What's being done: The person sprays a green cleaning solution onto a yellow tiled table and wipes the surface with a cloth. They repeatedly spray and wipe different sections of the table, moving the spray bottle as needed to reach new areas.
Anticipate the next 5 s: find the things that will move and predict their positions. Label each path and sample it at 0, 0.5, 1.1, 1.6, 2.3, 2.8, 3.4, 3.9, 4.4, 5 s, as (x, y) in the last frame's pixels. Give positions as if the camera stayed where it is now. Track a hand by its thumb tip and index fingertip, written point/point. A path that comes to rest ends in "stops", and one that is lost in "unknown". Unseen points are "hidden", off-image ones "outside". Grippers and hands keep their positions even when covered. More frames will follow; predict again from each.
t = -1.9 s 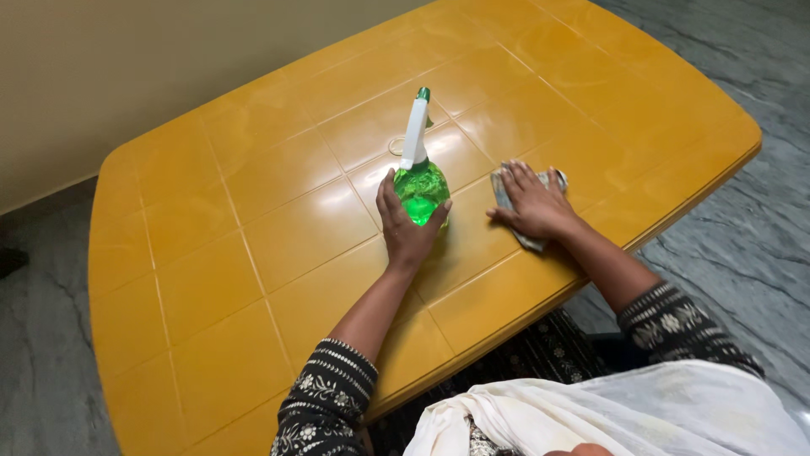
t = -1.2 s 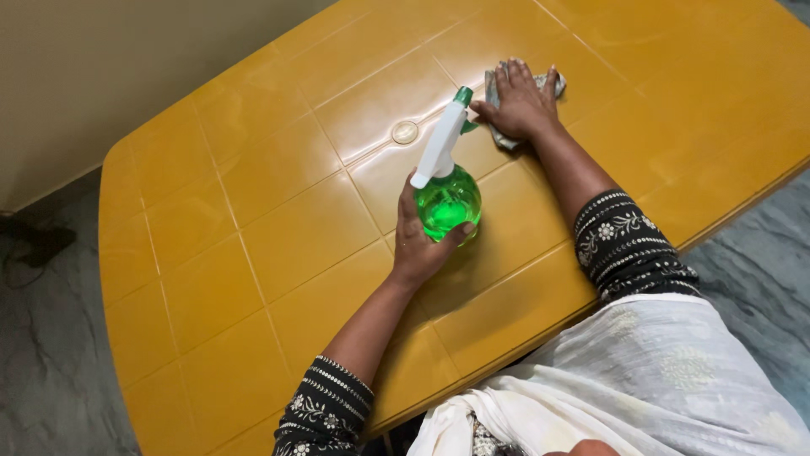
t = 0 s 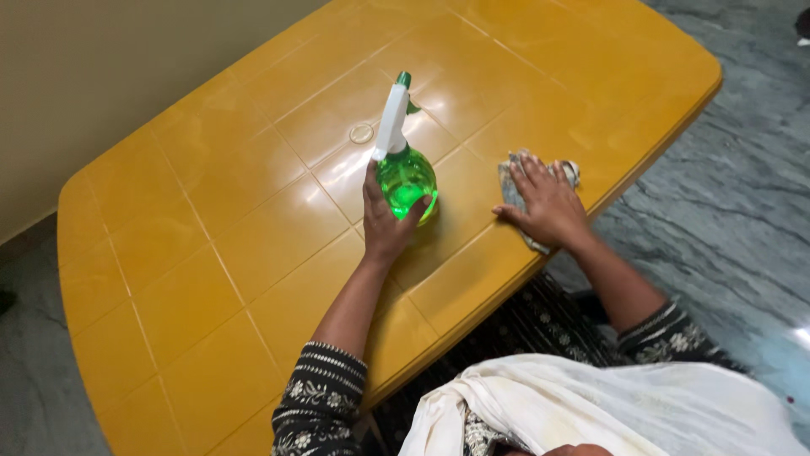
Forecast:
green spray bottle with white trigger head: (402, 165) (400, 170) (397, 175) (397, 179) (391, 178) (393, 181) (393, 181) (401, 169) (428, 141) (427, 140)
grey patterned cloth: (535, 199) (532, 183) (477, 104) (469, 100) (462, 105) (469, 106) (468, 111) (467, 122) (517, 83) (467, 96)
left hand: (429, 197)/(370, 158) (425, 187)/(372, 149) (420, 190)/(367, 150) (419, 198)/(363, 155) (419, 197)/(374, 166) (422, 200)/(379, 168) (417, 198)/(376, 164) (424, 192)/(384, 151) (446, 173)/(402, 126) (444, 167)/(401, 124)
right hand: (495, 208)/(513, 160) (494, 201)/(503, 153) (445, 122)/(449, 82) (434, 116)/(443, 78) (430, 121)/(438, 85) (435, 120)/(444, 85) (435, 125)/(443, 88) (435, 133)/(442, 97) (480, 81)/(491, 58) (433, 102)/(432, 91)

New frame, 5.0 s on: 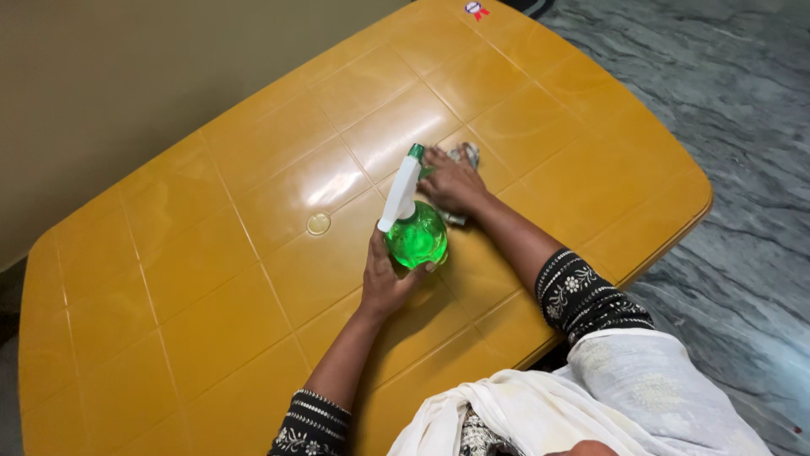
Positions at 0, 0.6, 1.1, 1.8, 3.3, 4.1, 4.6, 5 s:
grey patterned cloth: (453, 177) (546, 155) (519, 250) (527, 148) (506, 185) (484, 175) (460, 140) (448, 152)
left hand: (429, 264)/(383, 219) (431, 263)/(380, 217) (427, 268)/(374, 224) (431, 268)/(380, 222) (340, 245)/(346, 219) (343, 250)/(345, 221) (370, 252)/(356, 218) (370, 249)/(358, 217)
right hand: (418, 184)/(418, 170) (503, 144)/(530, 115) (482, 264)/(492, 216) (489, 157)/(500, 118) (458, 208)/(483, 163) (442, 205)/(458, 156) (420, 160)/(432, 121) (418, 166)/(416, 132)

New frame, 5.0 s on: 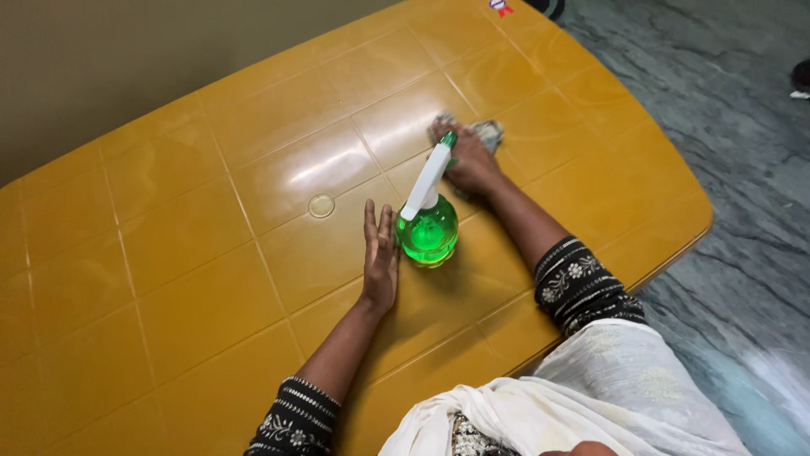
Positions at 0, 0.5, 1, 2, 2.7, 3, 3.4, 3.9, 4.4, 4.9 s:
grey patterned cloth: (464, 148) (446, 155) (541, 139) (591, 232) (614, 132) (561, 114) (460, 185) (526, 124) (621, 142) (603, 243)
left hand: (382, 236)/(367, 202) (408, 242)/(372, 201) (416, 243)/(390, 202) (419, 250)/(393, 208) (430, 262)/(397, 208) (429, 262)/(396, 207) (393, 249)/(341, 212) (412, 247)/(398, 222) (426, 255)/(395, 215) (426, 261)/(400, 218)
right hand: (432, 158)/(434, 124) (431, 169)/(412, 149) (514, 130)/(526, 110) (555, 227)/(576, 198) (576, 121)/(606, 98) (520, 118)/(545, 83) (436, 206)/(435, 184) (494, 132)/(508, 98) (587, 125)/(624, 110) (557, 242)/(591, 205)

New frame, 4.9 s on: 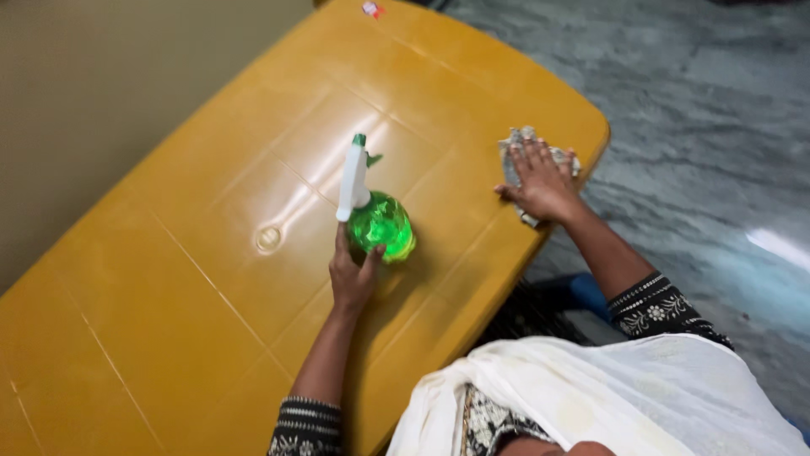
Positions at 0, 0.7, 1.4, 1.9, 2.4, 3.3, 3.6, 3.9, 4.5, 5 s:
grey patterned cloth: (535, 172) (483, 248) (553, 145) (543, 124) (439, 227) (446, 124) (525, 96) (566, 121) (500, 220) (467, 213)
left hand: (382, 245)/(344, 215) (383, 260)/(345, 227) (393, 259)/(347, 220) (394, 258)/(352, 218) (397, 256)/(352, 216) (399, 251)/(360, 219) (402, 249)/(357, 214) (401, 249)/(349, 212) (403, 253)/(343, 216) (342, 261)/(293, 222)
right hand: (496, 186)/(513, 143) (457, 271)/(459, 222) (512, 145)/(535, 115) (502, 131)/(520, 96) (422, 269)/(414, 207) (418, 143)/(417, 103) (485, 97)/(510, 68) (525, 117)/(558, 88) (464, 241)/(474, 191) (435, 239)/(436, 187)

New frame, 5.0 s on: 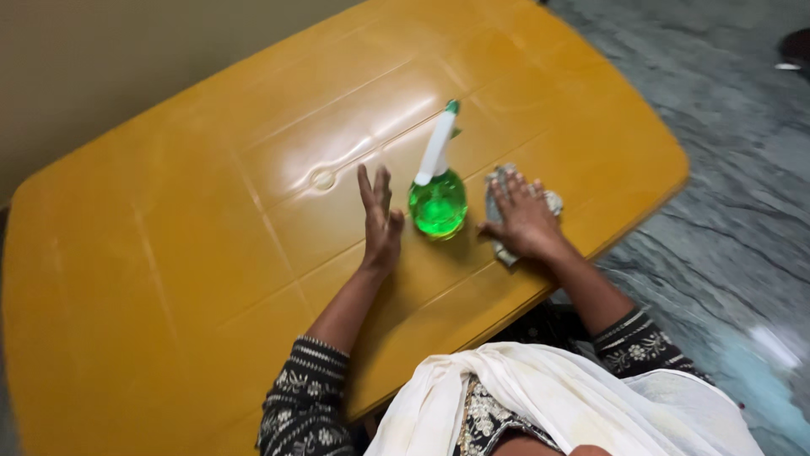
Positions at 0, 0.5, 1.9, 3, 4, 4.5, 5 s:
grey patterned cloth: (519, 212) (495, 158) (485, 127) (485, 129) (479, 130) stops
left hand: (398, 217)/(358, 165) (295, 182)/(283, 163) (333, 192)/(336, 168) (432, 233)/(381, 170) (340, 220)/(323, 170) (237, 344)/(316, 156) (70, 218)/(51, 182)
right hand: (480, 227)/(497, 177) (459, 173)/(471, 129) (444, 138)/(461, 99) (460, 135)/(469, 100) (445, 141)/(459, 105) stops

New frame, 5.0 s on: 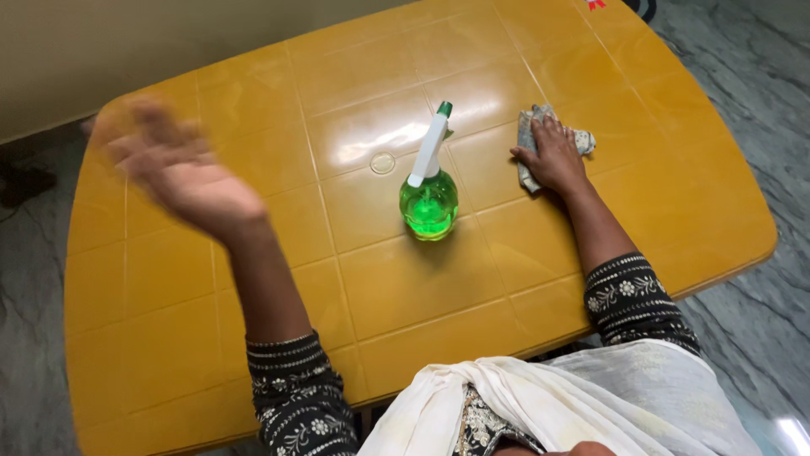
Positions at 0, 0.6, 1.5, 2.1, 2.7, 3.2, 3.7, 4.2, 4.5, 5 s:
grey patterned cloth: (551, 147) (487, 163) (503, 63) (692, 127) (499, 211) (494, 149) (568, 124) (623, 150) (609, 212) (516, 257)
left hand: (153, 152)/(145, 114) (439, 215)/(426, 157) (437, 206)/(421, 152) (438, 209)/(423, 158) (434, 206)/(419, 158) (433, 214)/(414, 158) (432, 215)/(417, 163) stops
right hand: (514, 151)/(536, 119) (461, 175)/(463, 140) (462, 66)/(490, 34) (649, 114)/(688, 92) (472, 231)/(478, 182) (468, 177)/(468, 131) (528, 123)/(555, 93) (575, 143)/(619, 116) (560, 213)/(596, 175) (478, 281)/(492, 224)

